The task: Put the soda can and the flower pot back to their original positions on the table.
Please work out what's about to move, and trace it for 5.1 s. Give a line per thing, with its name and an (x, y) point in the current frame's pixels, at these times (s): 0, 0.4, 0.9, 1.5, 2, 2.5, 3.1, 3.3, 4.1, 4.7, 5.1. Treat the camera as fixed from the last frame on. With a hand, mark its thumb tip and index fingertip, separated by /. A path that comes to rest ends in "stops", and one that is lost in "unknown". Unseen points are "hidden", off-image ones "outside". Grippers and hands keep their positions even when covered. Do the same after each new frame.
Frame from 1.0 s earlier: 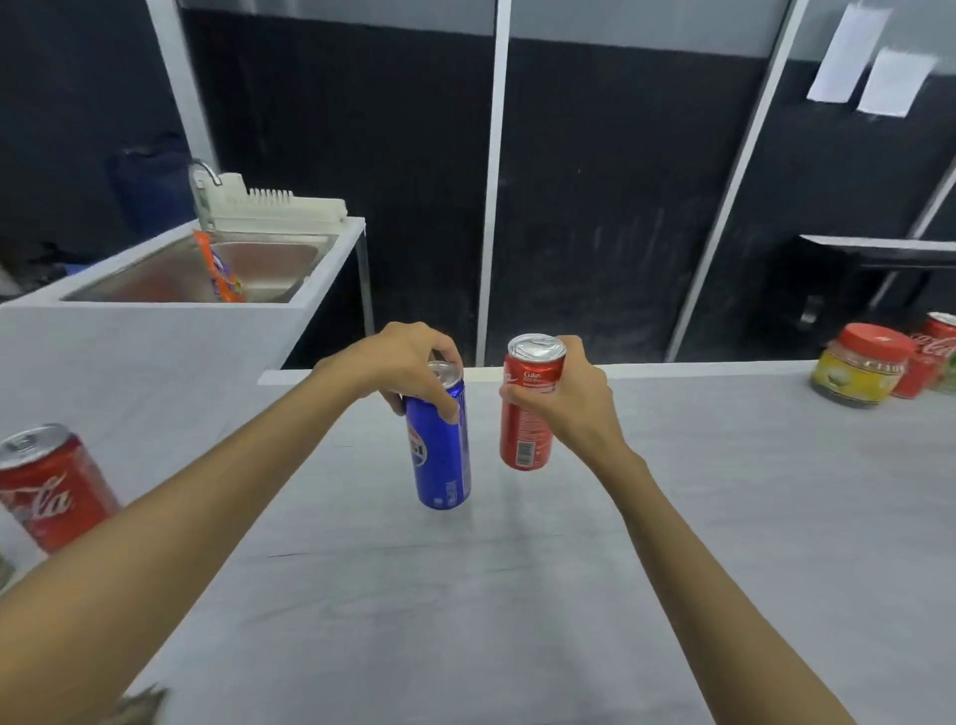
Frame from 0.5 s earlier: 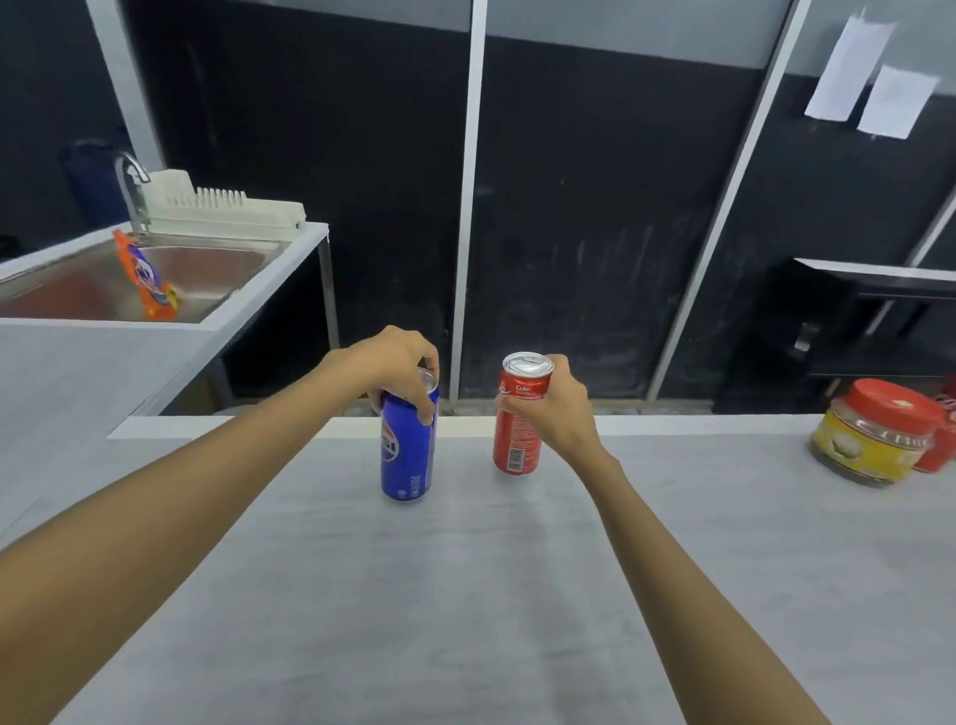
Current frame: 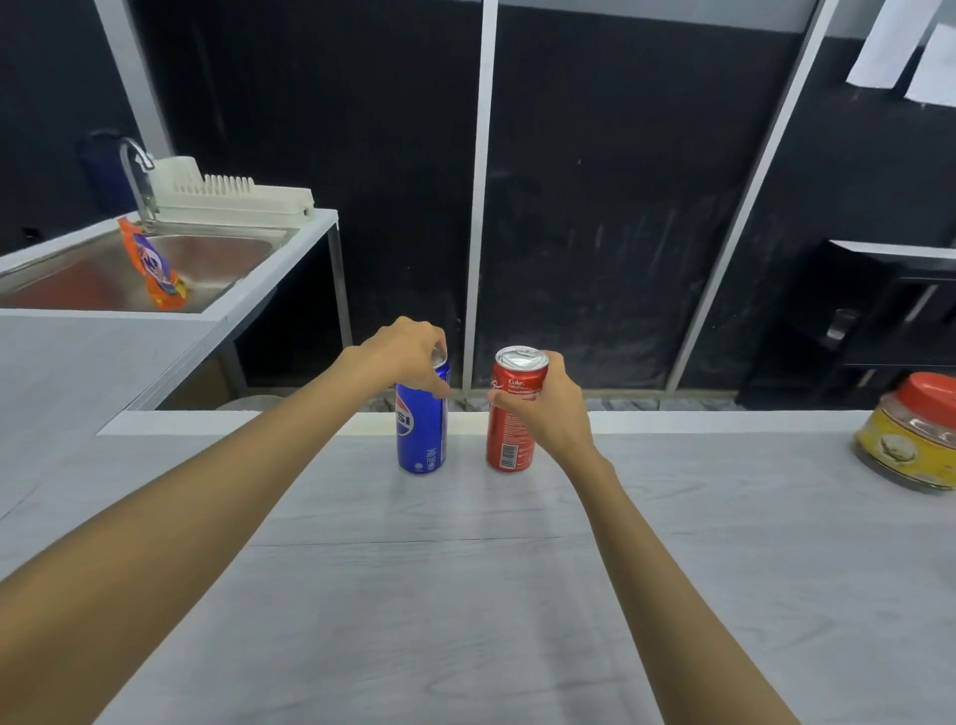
red Coca-Cola can: outside outside outside outside outside (158, 448) (307, 409) stops
green and orange soda can: hidden hidden hidden outside outside outside (184, 417) (203, 420) (214, 414) stops
left hand: (449, 388)/(437, 351) (422, 429)/(398, 335) outside outside outside outside (207, 399)/(229, 358) (221, 400)/(247, 358) (12, 490)/(60, 412) unknown
right hand: (489, 390)/(531, 357) (494, 388)/(593, 321) outside/(26, 454) outside outside (122, 417)/(191, 346) (284, 385)/(317, 341) (284, 383)/(327, 327) (119, 421)/(217, 303) unknown

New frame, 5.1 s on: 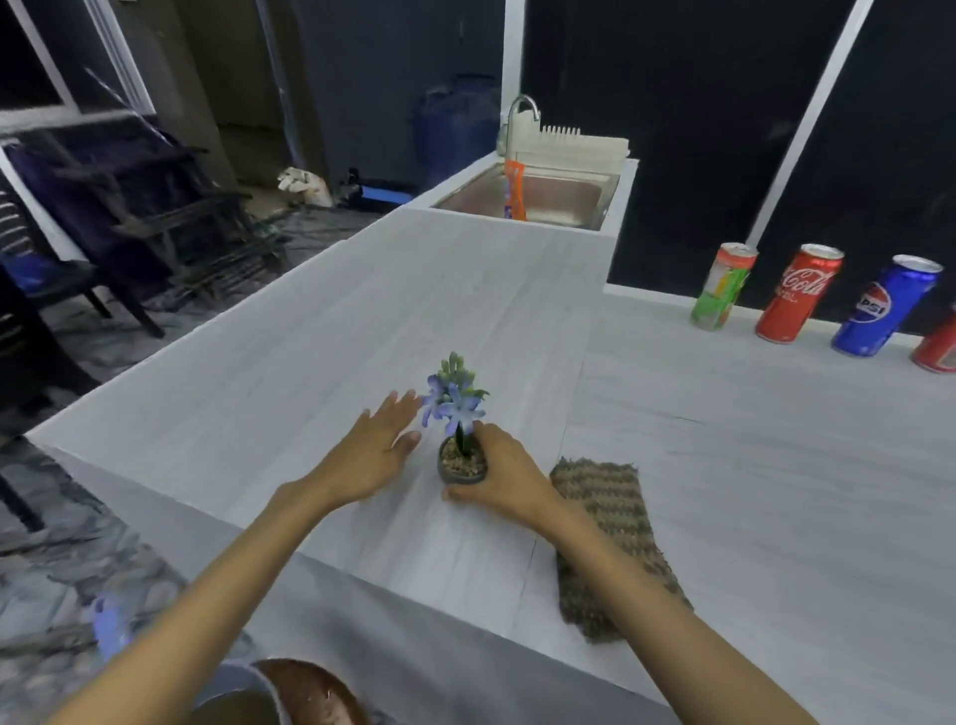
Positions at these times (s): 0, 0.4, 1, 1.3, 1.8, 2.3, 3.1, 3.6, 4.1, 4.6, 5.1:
small pot with blue flowers: (462, 445) (577, 384) (642, 288) (635, 282) (630, 283) (631, 288) (631, 288) (631, 288) hidden hidden hidden
striped brown knitted cloth: (612, 546) (612, 546) (612, 546) (612, 546) (612, 546) (612, 546) (599, 541) (540, 457) (304, 683) outside outside
left hand: (419, 429)/(422, 389) (527, 413)/(518, 372) (584, 337)/(578, 315) (588, 325)/(582, 306) (590, 324)/(582, 304) (587, 374)/(583, 354) (592, 499)/(564, 470) (538, 441)/(535, 409) (258, 696)/(246, 645) outside outside
right hand: (440, 490)/(454, 446) (545, 415)/(572, 392) (616, 310)/(636, 295) (612, 301)/(634, 282) (605, 303)/(641, 280) (634, 342)/(648, 327) (624, 514)/(631, 488) (565, 448)/(543, 448) (296, 687)/(283, 649) outside outside

